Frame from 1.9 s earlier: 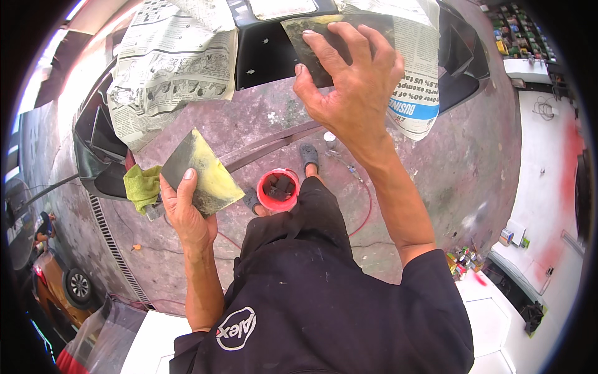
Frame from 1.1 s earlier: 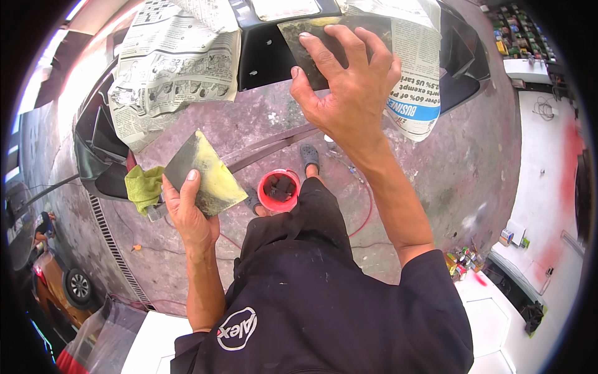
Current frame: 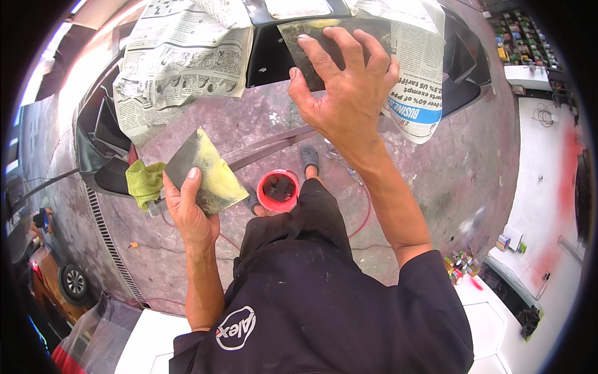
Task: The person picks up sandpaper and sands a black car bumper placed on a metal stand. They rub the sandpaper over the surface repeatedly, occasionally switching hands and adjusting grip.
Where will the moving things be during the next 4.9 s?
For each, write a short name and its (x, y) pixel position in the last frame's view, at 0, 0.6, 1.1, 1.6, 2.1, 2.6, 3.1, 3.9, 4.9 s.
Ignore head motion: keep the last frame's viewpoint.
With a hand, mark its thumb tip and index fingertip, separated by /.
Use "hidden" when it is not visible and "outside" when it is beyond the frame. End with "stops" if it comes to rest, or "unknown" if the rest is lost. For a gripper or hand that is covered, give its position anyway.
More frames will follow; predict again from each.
metal plate with a broad patch of yellow putty: hidden (217, 150) (231, 141) (213, 164) (211, 165) (212, 163) (213, 165) (214, 167) (217, 167)
dark metal spreader with a yellow-tipped edge: (335, 51) (346, 101) (338, 142) (370, 58) (362, 50) (361, 50) (362, 50) (360, 53) (367, 49)
right hand: (298, 74)/(302, 49) (325, 133)/(321, 97) (324, 186)/(315, 156) (336, 79)/(343, 51) (327, 69)/(334, 41) (327, 70)/(333, 40) (327, 70)/(332, 42) (327, 73)/(331, 45) (332, 68)/(339, 39)

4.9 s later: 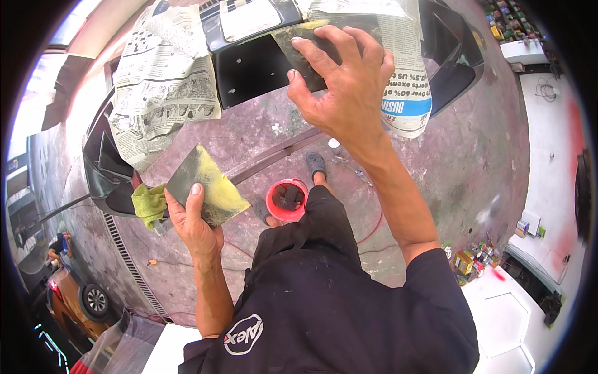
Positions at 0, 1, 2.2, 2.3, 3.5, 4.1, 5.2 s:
dark metal spreader with a yellow-tipped edge: (329, 50) (331, 52) (319, 59) (318, 60) (311, 58) (301, 58) (294, 102)
right hand: (299, 77)/(297, 46) (303, 77)/(302, 48) (290, 86)/(287, 56) (289, 86)/(287, 56) (280, 85)/(278, 58) (272, 87)/(269, 58) (274, 143)/(266, 107)

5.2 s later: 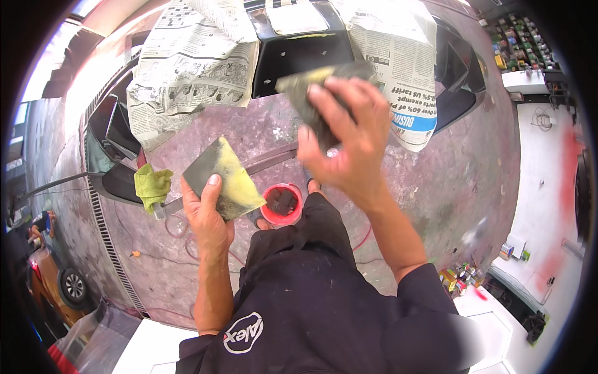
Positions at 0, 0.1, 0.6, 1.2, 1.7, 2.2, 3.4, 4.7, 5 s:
metal plate with a broad patch of yellow putty: (223, 178) (237, 175) (231, 218) (247, 222) (275, 191) (273, 196) (231, 216) stops
dark metal spreader with a yellow-tipped edge: (329, 100) (302, 163) (313, 217) (342, 216) (365, 195) (343, 199) (342, 79) stops
left hand: (213, 177)/(206, 158) (225, 173)/(222, 154) (224, 214)/(223, 193) (240, 219)/(237, 199) (269, 187)/(265, 168) (266, 192)/(261, 171) (224, 215)/(214, 199) (224, 214)/(216, 195) unknown
right hand: (303, 136)/(304, 100) (293, 200)/(284, 161) (307, 232)/(308, 209) (332, 227)/(337, 207) (355, 219)/(359, 194) (338, 232)/(329, 209) (316, 96)/(323, 67) stops

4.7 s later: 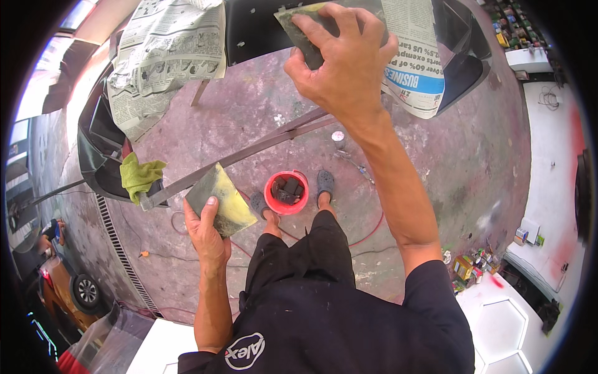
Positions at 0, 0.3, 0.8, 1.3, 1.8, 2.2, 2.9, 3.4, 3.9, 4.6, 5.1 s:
metal plate with a broad patch of yellow putty: (221, 200) (221, 201) (221, 202) (219, 203) (218, 202) (218, 202) (220, 205) (231, 201) (259, 192) (246, 194) (225, 201)
dark metal spreader with a yellow-tipped edge: (328, 30) (329, 33) (329, 30) (315, 28) (315, 28) (319, 32) (318, 26) (358, 75) (379, 112) (320, 198) (310, 197)
right hand: (297, 57)/(301, 20) (297, 55)/(299, 21) (300, 52)/(301, 19) (286, 55)/(286, 20) (283, 53)/(286, 17) (286, 58)/(288, 23) (289, 53)/(292, 20) (326, 91)/(331, 66) (352, 128)/(362, 101) (311, 223)/(311, 198) (299, 215)/(304, 192)

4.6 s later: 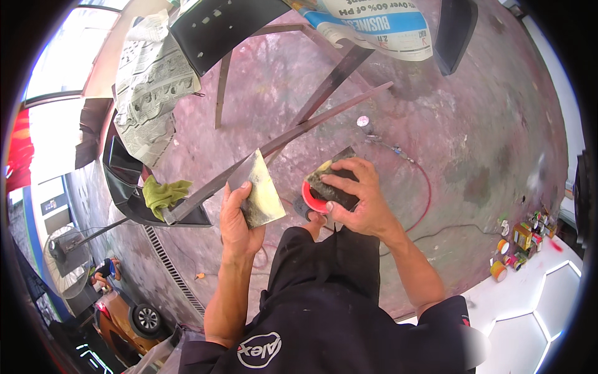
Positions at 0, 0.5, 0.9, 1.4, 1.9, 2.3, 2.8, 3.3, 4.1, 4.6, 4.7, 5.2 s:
metal plate with a broad patch of yellow putty: (255, 190) (238, 201) (232, 199) (245, 179) (260, 161) (255, 169) (237, 192) (228, 207) (229, 204) (234, 214) (234, 214) (224, 228)
dark metal spreader with a yellow-tipped edge: (335, 180) (324, 181) (325, 171) (339, 138) (354, 119) (352, 124) (327, 148) (327, 145) (334, 144) (280, 212) (268, 231) (301, 183)
left hand: (245, 184)/(246, 170) (228, 197)/(228, 181) (221, 194)/(222, 179) (234, 174)/(235, 155) (249, 157)/(248, 141) (242, 164)/(241, 148) (223, 187)/(223, 173) (213, 203)/(218, 193) (213, 202)/(212, 187) (220, 214)/(220, 196) (223, 213)/(223, 193) (210, 228)/(209, 212)
right hand: (331, 208)/(325, 182) (317, 202)/(317, 177) (318, 192)/(317, 167) (334, 159)/(332, 134) (350, 139)/(346, 115) (348, 143)/(344, 119) (323, 167)/(320, 140) (320, 164)/(321, 135) (324, 165)/(325, 135) (295, 239)/(269, 201) (286, 263)/(253, 233) (301, 209)/(293, 176)

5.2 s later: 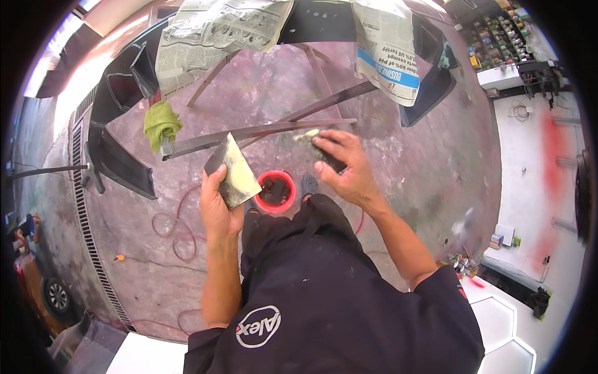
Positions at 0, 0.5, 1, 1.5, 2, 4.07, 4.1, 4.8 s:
metal plate with a broad patch of yellow putty: (232, 172) (225, 162) (247, 123) (255, 113) (255, 113) (227, 165) stops
dark metal spreader with a yellow-tipped edge: (323, 149) (320, 140) (335, 121) (339, 115) (325, 119) (336, 39) (336, 39) (338, 35)
left hand: (220, 167)/(221, 153) (214, 155)/(216, 144) (237, 115)/(235, 98) (247, 104)/(244, 89) (247, 105)/(241, 88) (219, 161)/(214, 150) stops
right hand: (316, 169)/(318, 143) (308, 158)/(316, 132) (328, 156)/(322, 124) (332, 147)/(327, 116) (321, 152)/(311, 123) (320, 55)/(324, 31) (320, 54)/(324, 31) (324, 48)/(322, 26)

